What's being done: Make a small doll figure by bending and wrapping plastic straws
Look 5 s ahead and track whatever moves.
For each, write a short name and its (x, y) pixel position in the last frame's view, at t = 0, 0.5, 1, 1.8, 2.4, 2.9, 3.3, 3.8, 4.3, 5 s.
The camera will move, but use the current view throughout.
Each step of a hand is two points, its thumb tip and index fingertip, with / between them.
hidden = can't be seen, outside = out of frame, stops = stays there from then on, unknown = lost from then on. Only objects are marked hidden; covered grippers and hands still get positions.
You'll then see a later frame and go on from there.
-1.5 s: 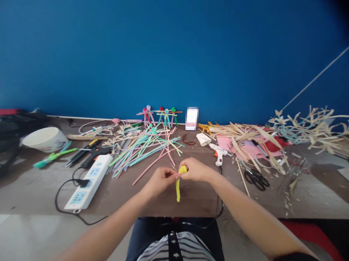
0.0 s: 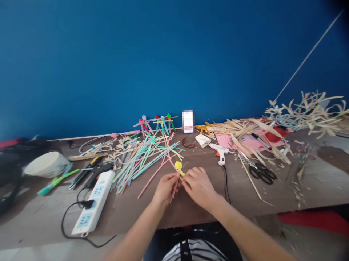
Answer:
yellow and pink straw doll: (179, 171) (183, 176) (182, 182) (184, 190) (184, 176) (185, 177) (185, 177) (183, 172) (184, 175) (185, 191)
left hand: (181, 173)/(183, 176) (180, 176)/(183, 176) (182, 180)/(184, 184) (184, 190)/(184, 194) (182, 177)/(181, 177) (181, 176)/(179, 178) (182, 174)/(184, 174) (182, 174)/(182, 174) (183, 177)/(185, 178) (183, 187)/(186, 188)
right hand: (184, 182)/(184, 183) (187, 176)/(186, 178) (189, 174)/(188, 176) (188, 177)/(188, 180) (182, 176)/(182, 180) (183, 185)/(184, 188) (186, 180)/(191, 186) (189, 182)/(184, 182) (186, 182)/(183, 182) (186, 181)/(187, 184)

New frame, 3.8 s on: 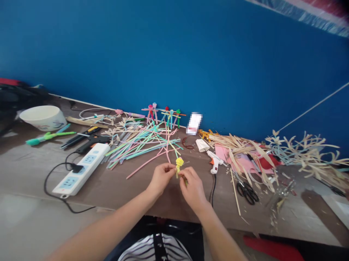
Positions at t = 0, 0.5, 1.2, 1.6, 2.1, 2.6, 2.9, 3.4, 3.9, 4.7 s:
yellow and pink straw doll: (179, 167) (179, 171) (176, 185) (179, 175) (173, 170) (171, 170) (172, 171) (175, 173) (175, 180) (174, 175)
left hand: (178, 169)/(177, 168) (178, 172)/(179, 173) (175, 181)/(176, 183) (158, 156)/(161, 151) (178, 170)/(177, 165) (174, 171)/(173, 169) (173, 172)/(172, 169) (175, 176)/(175, 172) (179, 182)/(177, 180) (175, 178)/(178, 175)
right hand: (183, 178)/(177, 177) (179, 177)/(176, 176) (180, 177)/(179, 180) (183, 167)/(184, 170) (181, 166)/(180, 169) (182, 172)/(178, 172) (182, 171)/(180, 173) (183, 174)/(182, 176) (177, 177)/(177, 178) (179, 178)/(178, 178)

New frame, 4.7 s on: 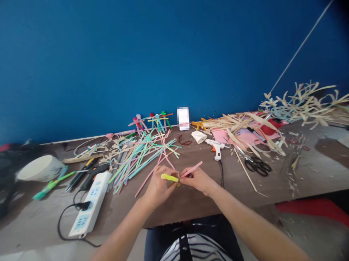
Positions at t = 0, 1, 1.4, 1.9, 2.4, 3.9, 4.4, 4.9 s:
left hand: (177, 181)/(179, 177) (181, 187)/(182, 180) (177, 182)/(179, 176) (178, 182)/(179, 173) (179, 185)/(178, 180) (180, 180)/(178, 175) (178, 181)/(180, 178) (178, 184)/(181, 181)
right hand: (180, 180)/(180, 180) (183, 186)/(183, 184) (179, 177)/(183, 181) (182, 183)/(183, 183) (182, 183)/(179, 187) (181, 178)/(180, 179) (182, 177)/(185, 181) (184, 185)/(186, 185)

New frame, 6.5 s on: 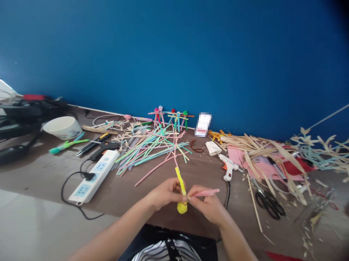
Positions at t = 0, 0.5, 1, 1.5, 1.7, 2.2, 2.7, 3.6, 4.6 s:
yellow and pink straw doll: (183, 196) (185, 188) (184, 191) (185, 185) (185, 186) (176, 191) (167, 200) (174, 149) (180, 160)
pale yellow-green straw: (181, 151) (181, 151) (181, 151) (181, 151) (181, 151) (181, 151) (181, 151) (183, 166) (250, 209)
long pink straw: hidden hidden (176, 157) (176, 157) (176, 157) (176, 157) (176, 157) (181, 176) (180, 179)
left hand: (189, 201)/(186, 190) (188, 192)/(188, 185) (190, 195)/(189, 186) (184, 192)/(187, 188) (182, 194)/(187, 190) (181, 195)/(180, 187) (170, 205)/(179, 196) (175, 147)/(173, 147) (180, 157)/(177, 155)
right hand: (189, 197)/(188, 201) (189, 191)/(190, 190) (190, 193)/(189, 195) (189, 190)/(192, 196) (188, 193)/(190, 198) (182, 194)/(183, 197) (172, 206)/(172, 206) (193, 178)/(186, 178) (292, 234)/(291, 232)

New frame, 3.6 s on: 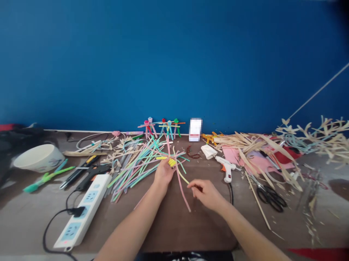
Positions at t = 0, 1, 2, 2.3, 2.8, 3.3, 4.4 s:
yellow and pink straw doll: (171, 161) (178, 171) (197, 194) (199, 197) (197, 201) (202, 208) (201, 208)
pale yellow-green straw: (183, 177) (258, 217) (244, 233) (242, 232) (244, 240) (251, 244) (249, 246)
long pink straw: (182, 188) (181, 193) (169, 178) stops
left hand: (170, 158)/(169, 158) (178, 168)/(175, 166) (199, 191)/(194, 184) (203, 196)/(197, 187) (203, 199)/(197, 190) (207, 207)/(200, 196) (207, 208)/(205, 201)
right hand: (194, 189)/(188, 190) (300, 235)/(299, 233) (218, 192)/(212, 194) (206, 197)/(201, 202) (205, 202)/(201, 202) (208, 208)/(204, 207) (210, 208)/(207, 210)

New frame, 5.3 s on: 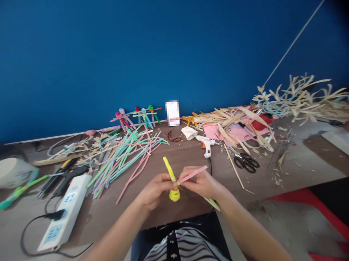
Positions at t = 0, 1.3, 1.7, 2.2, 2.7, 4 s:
yellow and pink straw doll: (174, 186) (168, 190) (167, 188) (167, 187) (165, 181) (169, 181)
pale yellow-green straw: (213, 204) (201, 226) (201, 225) (198, 225) (195, 202) (218, 188)
white hot glue gun: (206, 143) (197, 165) (195, 166) (196, 162) (205, 138) (199, 142)
left hand: (179, 185)/(180, 186) (172, 195)/(173, 196) (171, 192)/(173, 192) (171, 190)/(172, 191) (172, 182)/(172, 181) (174, 181)/(175, 184)
right hand: (180, 183)/(178, 187) (212, 175)/(206, 165) (210, 174)/(204, 166) (211, 170)/(205, 162) (205, 145)/(206, 144) (175, 182)/(177, 188)

